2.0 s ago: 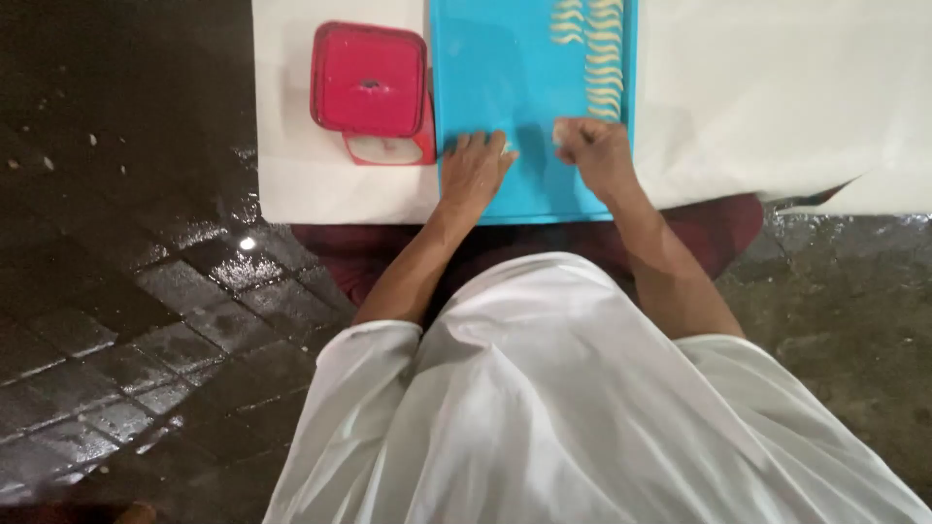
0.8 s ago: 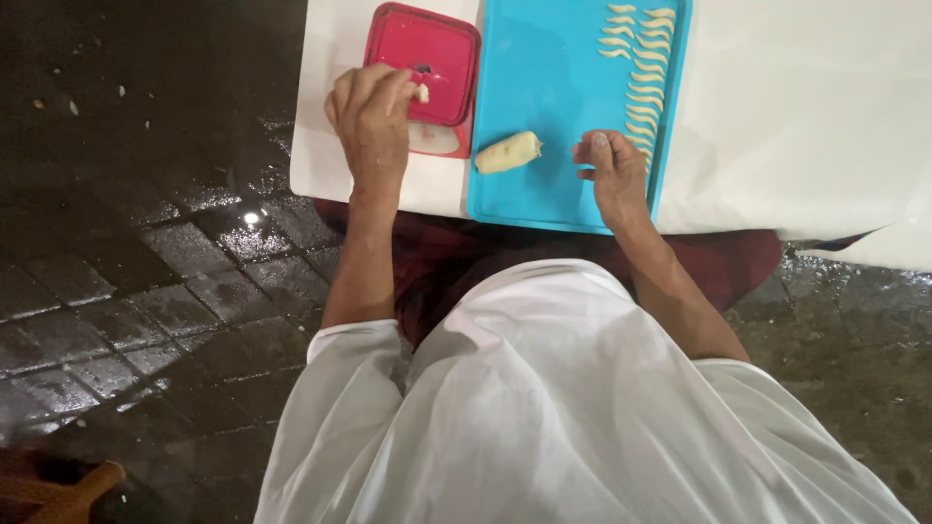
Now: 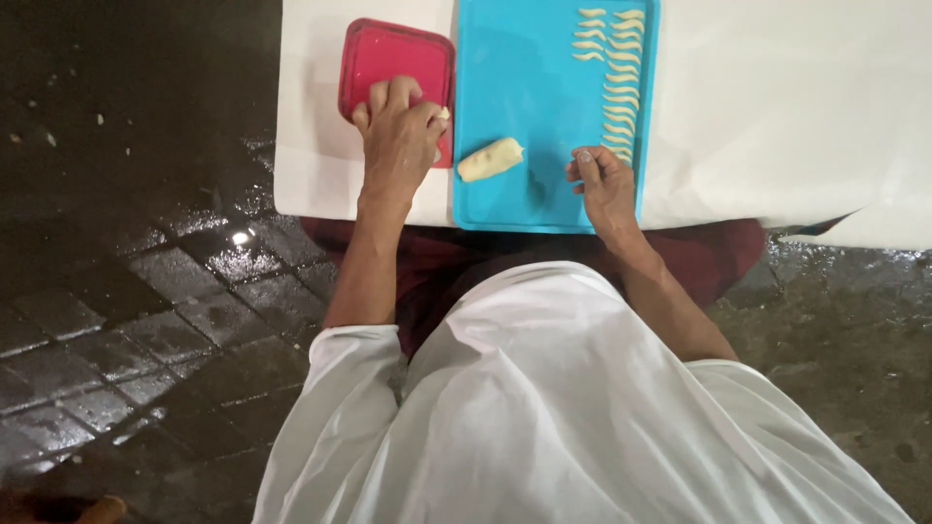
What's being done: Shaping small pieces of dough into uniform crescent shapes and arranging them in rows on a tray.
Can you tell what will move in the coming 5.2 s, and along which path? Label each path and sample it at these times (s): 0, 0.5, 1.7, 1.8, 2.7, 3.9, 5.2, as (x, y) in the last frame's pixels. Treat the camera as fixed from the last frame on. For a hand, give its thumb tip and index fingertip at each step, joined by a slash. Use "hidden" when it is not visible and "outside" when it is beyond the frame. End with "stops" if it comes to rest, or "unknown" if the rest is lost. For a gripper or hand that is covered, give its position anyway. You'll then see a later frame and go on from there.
small piece of pale dough: (443, 114) (539, 172) (552, 169) (550, 166) (547, 173) (548, 167) (550, 151)
left hand: (440, 117)/(436, 134) (546, 186)/(546, 170) (548, 170)/(548, 149) (548, 166)/(551, 148) (537, 165)/(544, 163) (543, 160)/(547, 160) (545, 150)/(557, 143)
right hand: (584, 153)/(572, 159) (544, 175)/(540, 168) (554, 167)/(549, 170) (555, 169)/(542, 165) (548, 181)/(546, 165) (554, 162)/(553, 158) (560, 155)/(556, 148)

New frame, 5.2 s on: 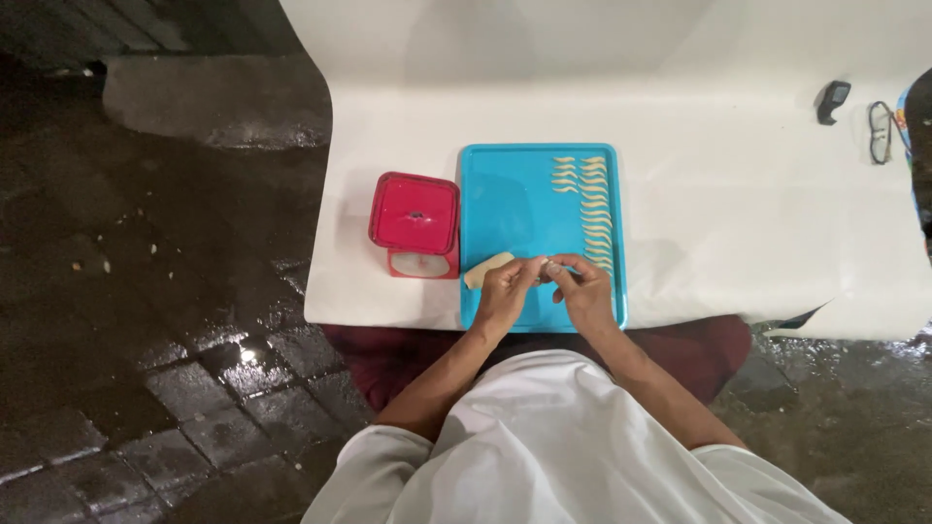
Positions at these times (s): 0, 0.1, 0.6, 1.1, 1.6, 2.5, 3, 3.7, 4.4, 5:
small piece of pale dough: (543, 262) (545, 263) (557, 287) (555, 276) (552, 281) (541, 272) (553, 266) stops
left hand: (539, 261)/(549, 256) (543, 271)/(546, 258) (555, 276)/(542, 268) (550, 274)/(555, 277) (550, 274)/(549, 282) (536, 272)/(536, 271) (547, 268)/(551, 267) (554, 278)/(551, 266) (542, 280)/(546, 273) (547, 272)/(555, 260)
right hand: (552, 265)/(548, 260) (553, 264)/(551, 263) (554, 284)/(552, 273) (559, 274)/(563, 258) (554, 277)/(553, 277) (535, 280)/(536, 259) (554, 269)/(551, 256) (557, 268)/(550, 280) (544, 283)/(556, 274) (549, 271)/(544, 263)

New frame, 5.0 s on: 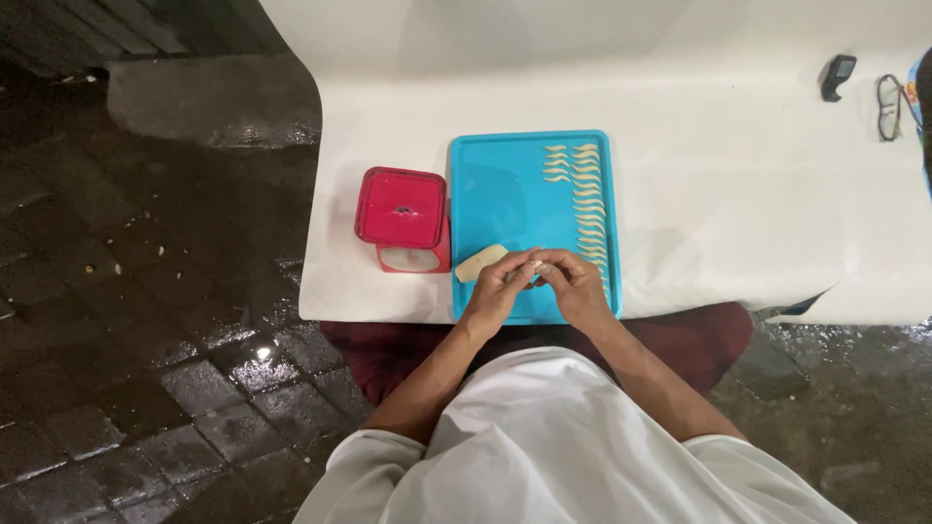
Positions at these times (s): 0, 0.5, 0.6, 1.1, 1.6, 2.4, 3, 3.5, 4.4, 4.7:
small piece of pale dough: (537, 265) (532, 265) (529, 263) (529, 257) (530, 268) (532, 262) (530, 271) (532, 270) (525, 250) hidden
left hand: (533, 264)/(543, 252) (529, 255)/(532, 271) (523, 255)/(527, 255) (525, 251)/(530, 251) (530, 259)/(525, 262) (532, 263)/(536, 256) (532, 269)/(526, 269) (527, 263)/(527, 261) (528, 249)/(528, 251) (533, 255)/(537, 253)
right hand: (536, 263)/(530, 255) (528, 265)/(529, 255) (528, 265)/(532, 253) (530, 264)/(534, 252) (528, 272)/(529, 254) (534, 265)/(533, 252) (530, 277)/(523, 259) (525, 278)/(530, 261) (540, 257)/(538, 245) (559, 231)/(549, 217)

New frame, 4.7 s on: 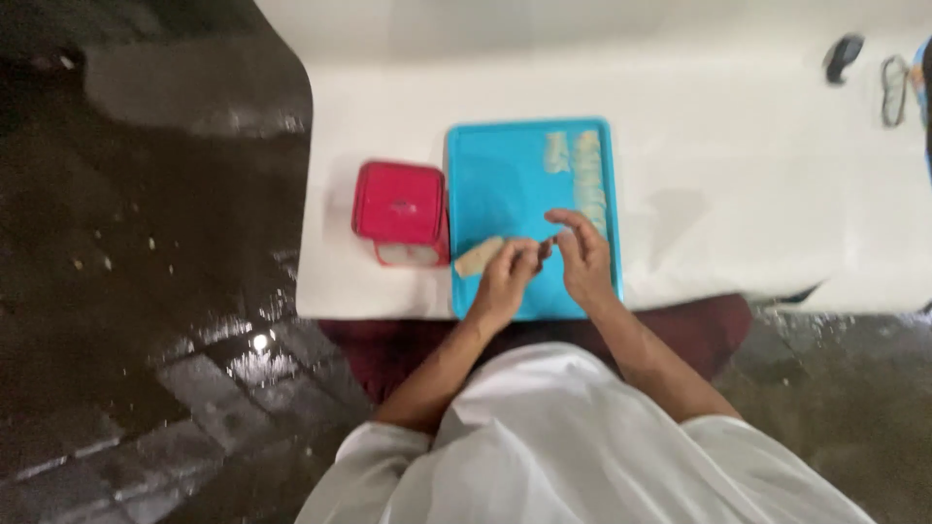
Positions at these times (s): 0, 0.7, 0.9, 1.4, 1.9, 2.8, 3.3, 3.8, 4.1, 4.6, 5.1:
small piece of pale dough: hidden hidden hidden hidden hidden hidden (498, 197) (524, 201) (529, 202) (530, 216) (534, 217)
left hand: (535, 252)/(538, 248) (501, 203)/(551, 174) (463, 174)/(491, 135) (476, 190)/(530, 158) (495, 213)/(547, 192) (479, 225)/(519, 182) (445, 168)/(496, 125) (513, 208)/(520, 192) (524, 207)/(523, 193) (530, 219)/(532, 208) (524, 219)/(526, 204)
right hand: (562, 228)/(551, 213) (524, 186)/(542, 116) (476, 268)/(467, 185) (496, 208)/(494, 138) (507, 208)/(506, 158) (493, 221)/(494, 159) (520, 218)/(522, 198) (533, 203)/(535, 199) (543, 203)/(533, 201) (537, 222)/(538, 208) (541, 220)/(535, 216)

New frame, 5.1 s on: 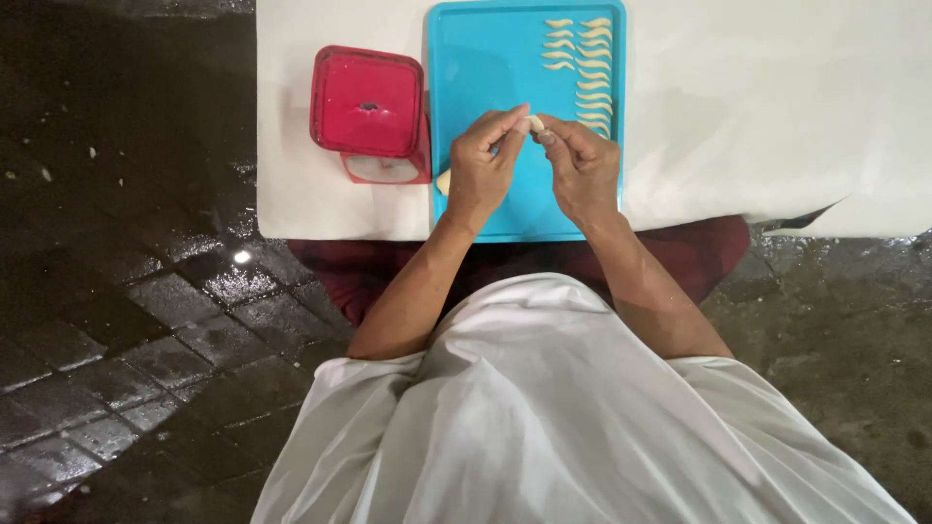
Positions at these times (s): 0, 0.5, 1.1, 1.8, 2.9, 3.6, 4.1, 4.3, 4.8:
small piece of pale dough: (534, 124) (540, 138) (542, 140) (524, 168) (527, 171) (523, 176) (525, 179) (531, 181) (537, 177)
left hand: (521, 126)/(525, 106) (538, 145)/(536, 117) (535, 149)/(535, 127) (520, 170)/(521, 162) (526, 173)/(529, 168) (530, 180)/(526, 160) (533, 193)/(527, 164) (532, 187)/(534, 173) (530, 187)/(530, 175)
right hand: (542, 128)/(536, 123) (536, 133)/(543, 121) (550, 136)/(548, 128) (529, 169)/(528, 163) (532, 172)/(540, 164) (538, 174)/(537, 166) (535, 179)/(536, 169) (536, 180)/(537, 173) (548, 177)/(546, 168)

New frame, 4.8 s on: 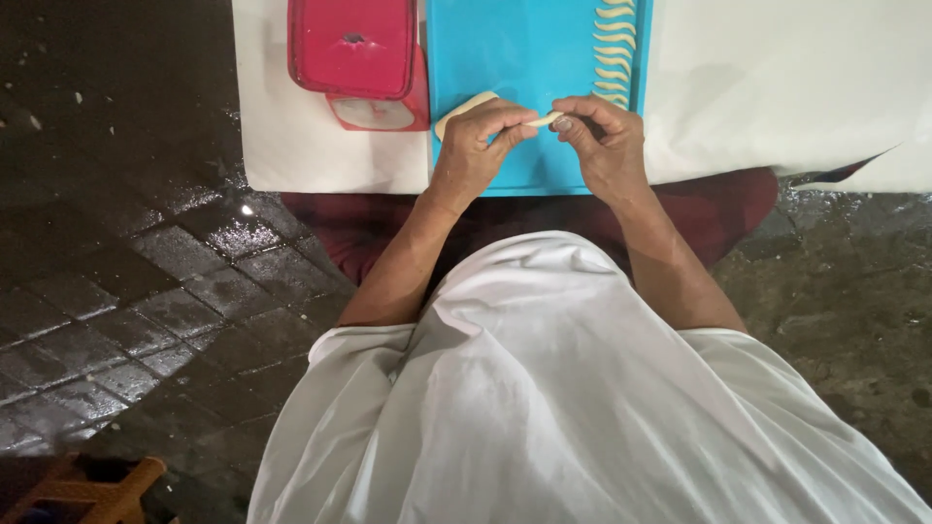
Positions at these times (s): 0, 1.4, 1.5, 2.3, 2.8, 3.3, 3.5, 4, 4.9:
small piece of pale dough: (543, 119) (558, 87) (556, 78) (552, 84) (552, 84) (554, 84) (557, 74) (555, 61) (579, 22)
left hand: (534, 131)/(536, 118) (544, 87)/(552, 83) (545, 81)/(550, 77) (540, 82)/(532, 93) (515, 88)/(519, 76) (504, 94)/(507, 82) (515, 89)/(518, 76) (537, 75)/(540, 62) (571, 15)/(566, 19)
right hand: (556, 119)/(553, 109) (572, 88)/(573, 82) (572, 80)/(573, 77) (575, 71)/(566, 77) (527, 112)/(551, 67) (516, 127)/(542, 79) (542, 91)/(556, 57) (571, 61)/(565, 61) (602, 10)/(602, 25)

